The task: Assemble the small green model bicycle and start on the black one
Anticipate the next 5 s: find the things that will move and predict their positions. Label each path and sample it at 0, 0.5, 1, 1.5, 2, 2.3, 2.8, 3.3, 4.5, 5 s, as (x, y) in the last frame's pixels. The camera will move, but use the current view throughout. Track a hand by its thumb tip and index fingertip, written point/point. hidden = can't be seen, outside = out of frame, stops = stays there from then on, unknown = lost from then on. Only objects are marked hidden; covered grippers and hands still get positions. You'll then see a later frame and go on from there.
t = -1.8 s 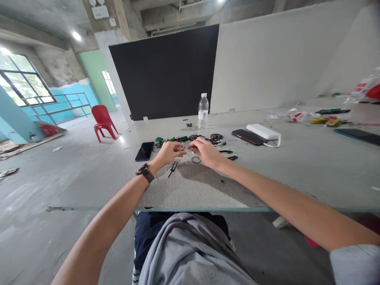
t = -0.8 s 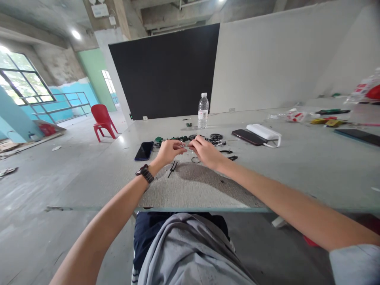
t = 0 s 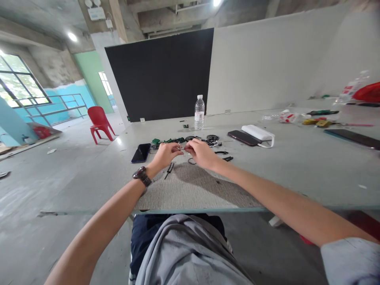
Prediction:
tiny silver handlebar piece: (182, 149) (168, 133) (164, 135) (167, 137) (171, 141) (173, 141) (173, 142) stops
left hand: (184, 152)/(183, 152) (171, 138)/(171, 136) (167, 140)/(167, 139) (169, 141)/(169, 140) (172, 144)/(172, 145) (173, 144)/(173, 145) (175, 146)/(174, 146) stops
right hand: (189, 149)/(186, 153) (180, 150)/(181, 151) (164, 175)/(161, 170) (171, 167)/(169, 169) (170, 167)/(168, 170) (170, 168)/(167, 170) (170, 168)/(167, 169) (170, 168)/(168, 170) (199, 147)/(199, 146) (204, 145)/(203, 145)

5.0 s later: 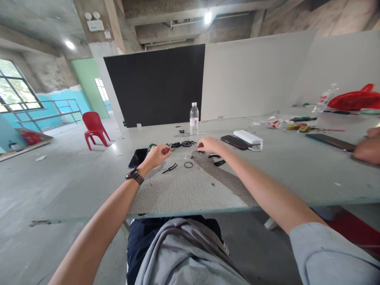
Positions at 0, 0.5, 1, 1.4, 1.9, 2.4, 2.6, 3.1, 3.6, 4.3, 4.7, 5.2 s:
right hand: (199, 149)/(198, 149) (198, 143)/(197, 144) (213, 144)/(210, 144) (211, 149)/(210, 148) (213, 152)/(211, 150) (205, 145)/(202, 144) (203, 149)/(198, 149) (205, 146)/(203, 146) (203, 153)/(200, 153) (192, 158)/(192, 158) (193, 155)/(194, 156) (179, 151)/(178, 151)

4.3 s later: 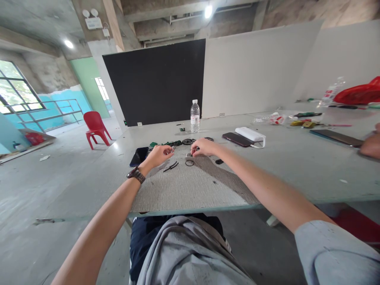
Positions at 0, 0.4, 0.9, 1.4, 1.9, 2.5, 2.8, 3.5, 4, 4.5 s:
left hand: (174, 153)/(173, 153) (174, 153)/(174, 153) (176, 153)/(177, 153) (177, 153)/(178, 153) (178, 156)/(179, 159) (178, 152)/(178, 152) (178, 151)/(177, 152) stops
right hand: (193, 156)/(193, 156) (194, 153)/(196, 154) (180, 149)/(179, 149) (179, 149)/(179, 150) (180, 153)/(175, 151) (188, 153)/(189, 153) (192, 156)/(193, 158) (179, 152)/(180, 152) stops

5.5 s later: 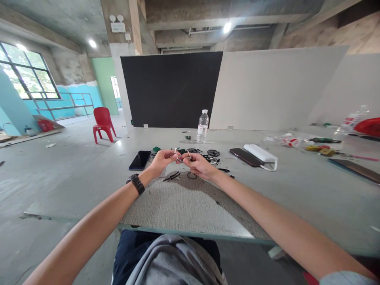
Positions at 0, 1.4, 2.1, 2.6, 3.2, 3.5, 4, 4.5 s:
small green model bicycle: (181, 150) (170, 153) (169, 155) (173, 158) (178, 158) stops
tiny silver handlebar piece: (180, 155) (189, 156) (188, 156) (189, 152) (177, 147) stops
left hand: (182, 155)/(180, 158) (162, 155)/(159, 152) (163, 158)/(160, 152) (169, 152)/(167, 155) (175, 153)/(175, 154) stops
right hand: (182, 160)/(181, 160) (187, 159)/(188, 159) (187, 159)/(187, 160) (185, 155)/(187, 156) (178, 146)/(175, 146) (178, 147)/(175, 145) (178, 147)/(173, 145) (178, 147)/(179, 146)

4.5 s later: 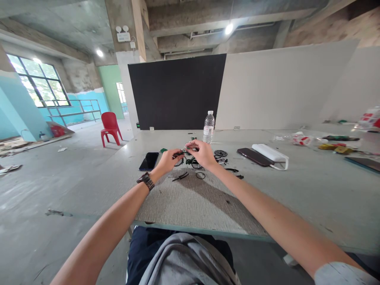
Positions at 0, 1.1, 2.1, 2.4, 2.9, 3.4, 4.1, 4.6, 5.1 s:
small green model bicycle: (187, 160) (188, 160) (185, 158) (181, 154) (181, 152) (183, 150) (180, 155) (180, 157) (182, 158)
tiny silver handlebar piece: (184, 150) (185, 149) (183, 148) (177, 143) (174, 141) (173, 140) (176, 144) (179, 145) (184, 146)
left hand: (185, 155)/(184, 157) (185, 155)/(185, 156) (183, 153)/(183, 154) (180, 149)/(178, 151) (178, 147)/(176, 149) (178, 144)/(176, 147) (180, 148)/(178, 150) (182, 152)/(182, 153) (180, 166)/(185, 155)
right hand: (186, 149)/(186, 147) (186, 148)/(188, 148) (188, 149)/(182, 147) (188, 149)/(186, 150) (182, 156)/(184, 161) (176, 164)/(178, 159) (178, 160)/(183, 157) (181, 159)/(178, 156) (183, 159)/(179, 159)

